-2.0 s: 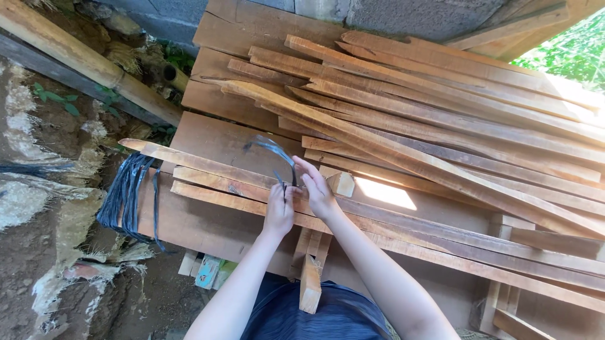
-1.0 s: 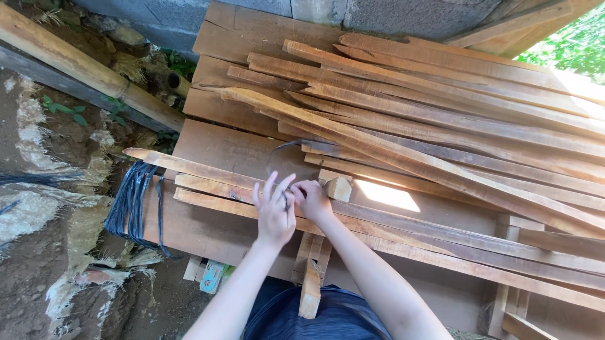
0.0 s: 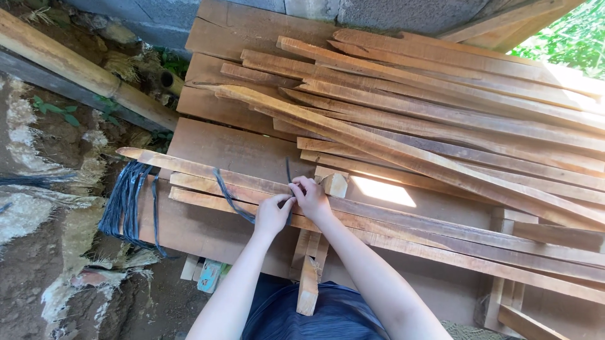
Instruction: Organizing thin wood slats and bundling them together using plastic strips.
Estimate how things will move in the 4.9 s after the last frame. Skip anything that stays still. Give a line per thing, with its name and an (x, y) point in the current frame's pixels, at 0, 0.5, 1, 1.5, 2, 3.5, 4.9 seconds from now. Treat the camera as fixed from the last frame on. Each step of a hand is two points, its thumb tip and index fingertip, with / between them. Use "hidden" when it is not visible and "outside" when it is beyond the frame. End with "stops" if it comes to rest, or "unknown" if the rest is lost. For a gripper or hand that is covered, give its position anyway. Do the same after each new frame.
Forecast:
dark plastic tying strip: (285, 199) (289, 202) (290, 204) (291, 204) (289, 205) (293, 191) (300, 192)
left hand: (293, 201)/(293, 199) (300, 209)/(296, 206) (288, 198)/(289, 198) (290, 204)/(289, 200) (287, 205)/(292, 202) (290, 194)/(290, 209) (285, 182)/(286, 206)
right hand: (291, 187)/(293, 186) (303, 203)/(291, 195) (301, 201)/(297, 204) (301, 202)/(297, 203) (301, 204)/(298, 198) (298, 168)/(297, 175) (306, 173)/(312, 180)

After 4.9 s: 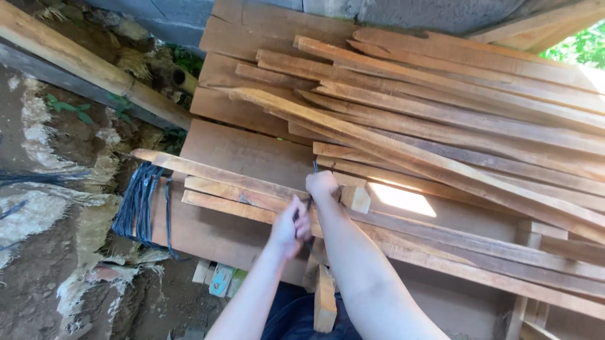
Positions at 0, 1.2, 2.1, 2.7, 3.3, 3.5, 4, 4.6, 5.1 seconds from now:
dark plastic tying strip: (310, 200) (309, 204) (312, 209) (310, 208) (306, 217) (305, 220) (305, 209) (304, 193) (305, 195)
left hand: (296, 192)/(297, 218) (311, 207)/(309, 224) (312, 212)/(311, 230) (308, 212)/(315, 224) (301, 246)/(305, 269) (300, 255)/(303, 270) (252, 193)/(251, 197) (283, 183)/(280, 158) (297, 197)/(297, 194)
right hand: (316, 179)/(322, 186) (310, 181)/(315, 184) (312, 177)/(315, 178) (309, 186)/(306, 191) (315, 180)/(314, 187) (311, 180)/(309, 182) (303, 181)/(305, 181) (303, 186)/(301, 196) (303, 180)/(302, 190)

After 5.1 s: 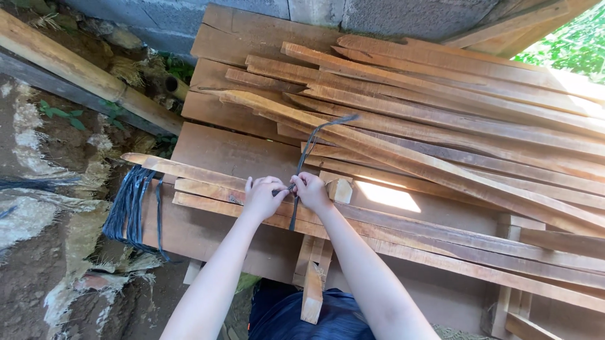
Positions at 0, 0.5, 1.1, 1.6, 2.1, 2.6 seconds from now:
left hand: (287, 194)/(287, 191) (288, 190)/(288, 190) (290, 193)/(290, 192) (290, 191)/(290, 192) (288, 195)/(288, 196) (276, 181)/(271, 182)
right hand: (293, 178)/(292, 187) (293, 192)/(292, 187) (301, 192)/(294, 193) (298, 200)/(293, 197) (294, 199)/(292, 190) (306, 217)/(298, 206)

